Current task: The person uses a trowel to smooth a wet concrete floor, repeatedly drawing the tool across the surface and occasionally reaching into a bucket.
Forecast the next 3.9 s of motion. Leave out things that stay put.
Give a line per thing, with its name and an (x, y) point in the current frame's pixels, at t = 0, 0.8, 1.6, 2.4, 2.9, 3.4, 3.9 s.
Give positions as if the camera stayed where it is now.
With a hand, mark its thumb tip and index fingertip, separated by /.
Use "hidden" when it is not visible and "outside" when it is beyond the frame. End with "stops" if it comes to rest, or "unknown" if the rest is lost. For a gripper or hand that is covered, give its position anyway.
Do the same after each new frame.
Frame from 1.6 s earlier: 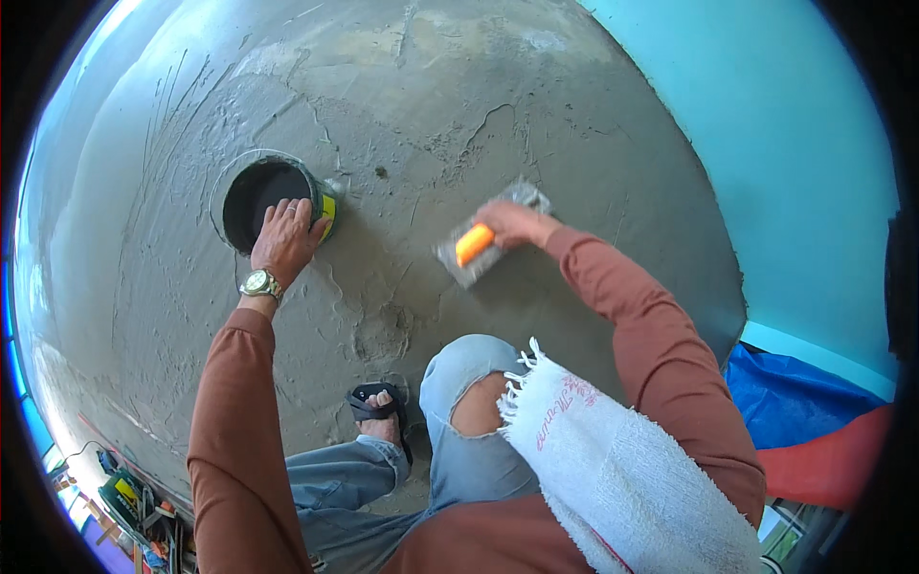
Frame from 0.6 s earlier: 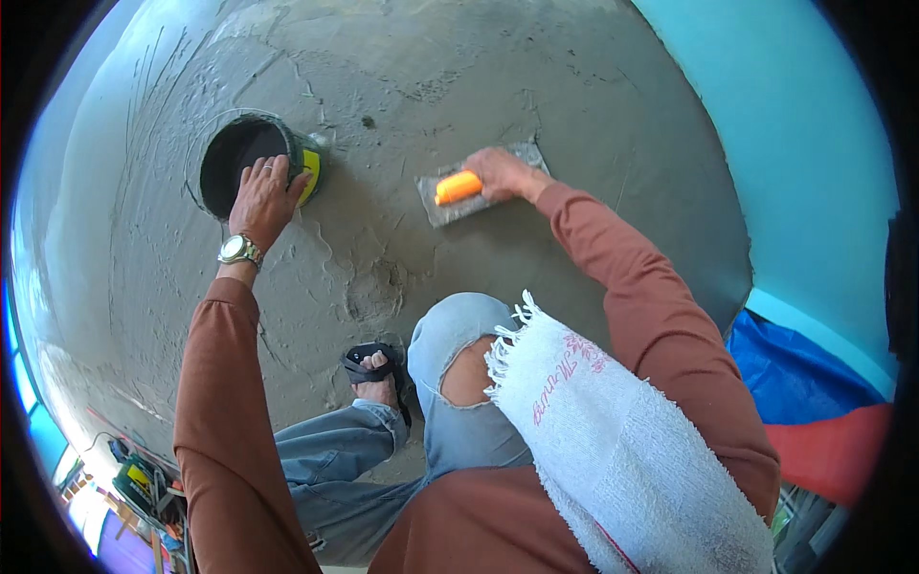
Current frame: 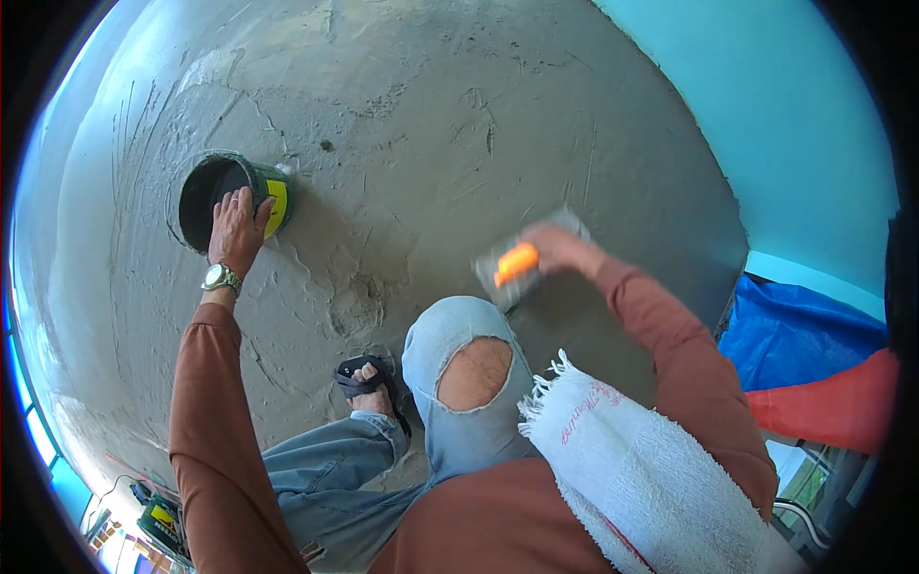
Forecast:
metal trowel with orange handle: (528, 258) (498, 176) (477, 151) (528, 197) (402, 115) (483, 128) (463, 135)
right hand: (535, 260)/(526, 251) (504, 176)/(493, 168) (468, 156)/(479, 146) (527, 184)/(535, 185) (397, 104)/(405, 105) (470, 123)/(485, 115) (457, 141)/(471, 123)

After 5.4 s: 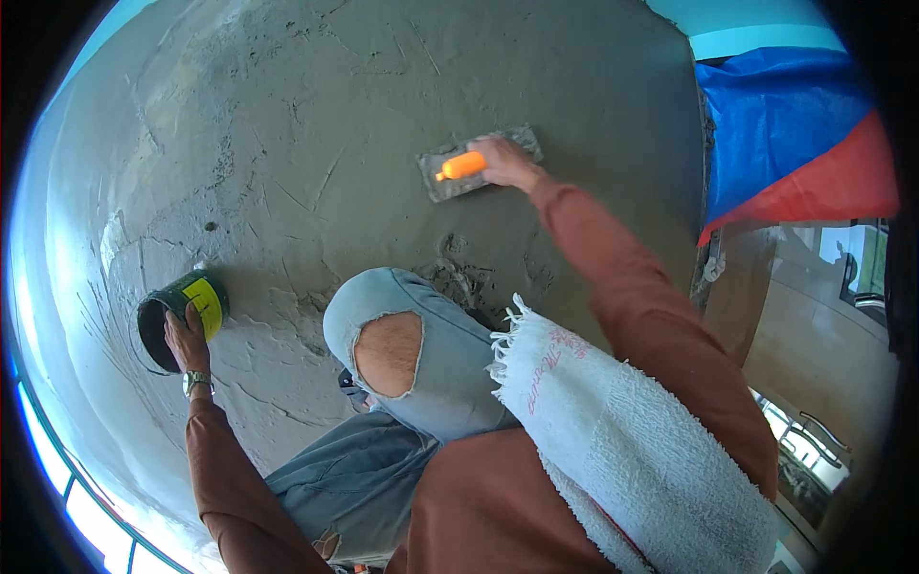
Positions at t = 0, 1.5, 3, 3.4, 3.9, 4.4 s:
metal trowel with orange handle: (477, 162) (306, 226) (542, 248) (470, 137) (538, 276) (480, 258)
right hand: (477, 174)/(475, 157) (309, 225)/(315, 217) (546, 242)/(548, 244) (470, 131)/(476, 128) (536, 273)/(547, 270) (483, 269)/(495, 261)

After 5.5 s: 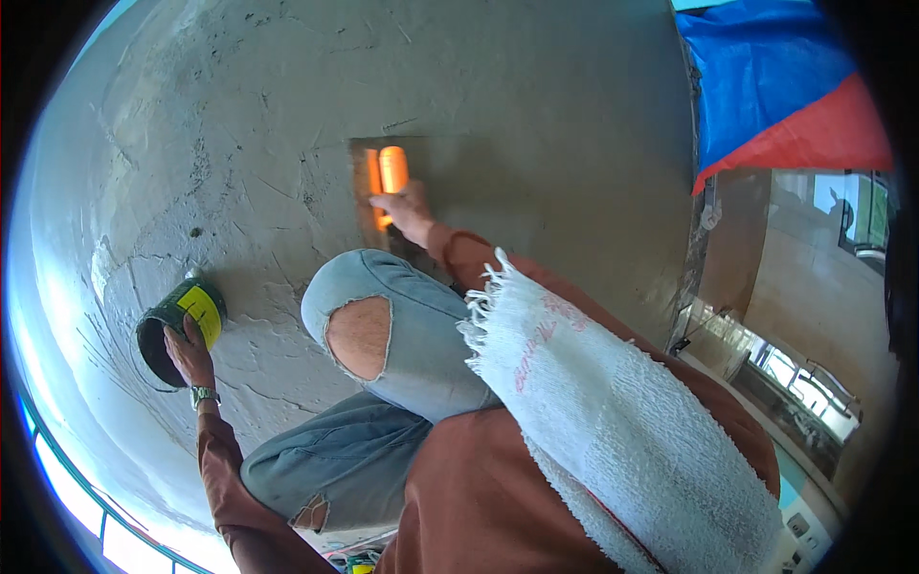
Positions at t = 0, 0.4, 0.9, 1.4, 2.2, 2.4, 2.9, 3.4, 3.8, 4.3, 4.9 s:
metal trowel with orange handle: (386, 189) (410, 153) (581, 179) (541, 242) (564, 146) (519, 97) (375, 47) (271, 190) (399, 139) (583, 228) (390, 154)
right hand: (373, 202)/(380, 201) (411, 169)/(413, 159) (582, 187)/(592, 178) (544, 244)/(551, 234) (569, 136)/(571, 139) (522, 87)/(526, 88) (363, 37)/(373, 36) (263, 202)/(278, 185) (402, 153)/(414, 141) (589, 221)/(591, 221) (383, 152)/(394, 149)

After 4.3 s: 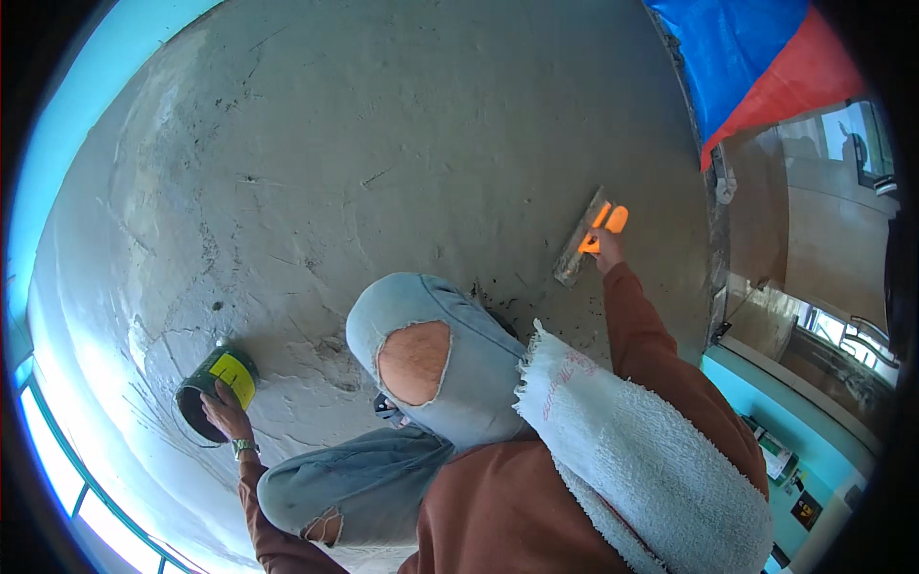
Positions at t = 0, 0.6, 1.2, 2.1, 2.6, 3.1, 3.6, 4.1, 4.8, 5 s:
metal trowel with orange handle: (589, 235) (377, 206) (288, 314) (626, 305) (597, 350) (607, 293) (565, 122) (400, 103) (323, 312) (322, 308)
left hand: (218, 385)/(201, 393) (225, 384)/(208, 392) (221, 383)/(210, 389) (197, 392)/(185, 398) (201, 385)/(191, 389) (205, 384)/(197, 388) (211, 387)/(201, 385) (217, 390)/(203, 395) stops
right hand: (593, 227)/(595, 226) (369, 206)/(380, 201) (297, 317)/(301, 301) (615, 307)/(620, 298) (591, 350)/(595, 347) (618, 291)/(617, 290) (562, 107)/(565, 107) (390, 94)/(401, 91) (326, 318)/(325, 307) (321, 315)/(320, 297)

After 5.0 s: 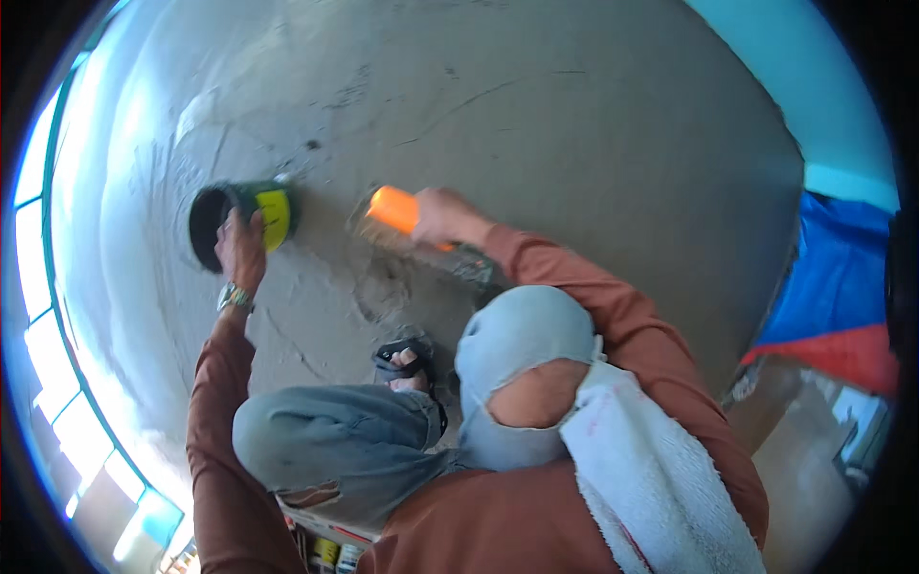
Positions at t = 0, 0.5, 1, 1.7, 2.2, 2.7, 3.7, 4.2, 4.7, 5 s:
metal trowel with orange handle: (419, 232) (456, 131) (379, 160) (687, 572) outside (727, 549) (745, 511) outside outside outside
left hand: (255, 219)/(238, 214) (265, 214)/(247, 217) (266, 226)/(249, 225) (234, 516)/(223, 504) (129, 506)/(131, 487) outside outside (231, 549)/(242, 551) (150, 483)/(158, 481) (116, 450)/(124, 447)
right hand: (416, 238)/(424, 222) (456, 123)/(469, 122) (384, 166)/(419, 150) outside (686, 559)/(687, 552) (707, 543)/(709, 537) (737, 518)/(738, 511) outside outside outside

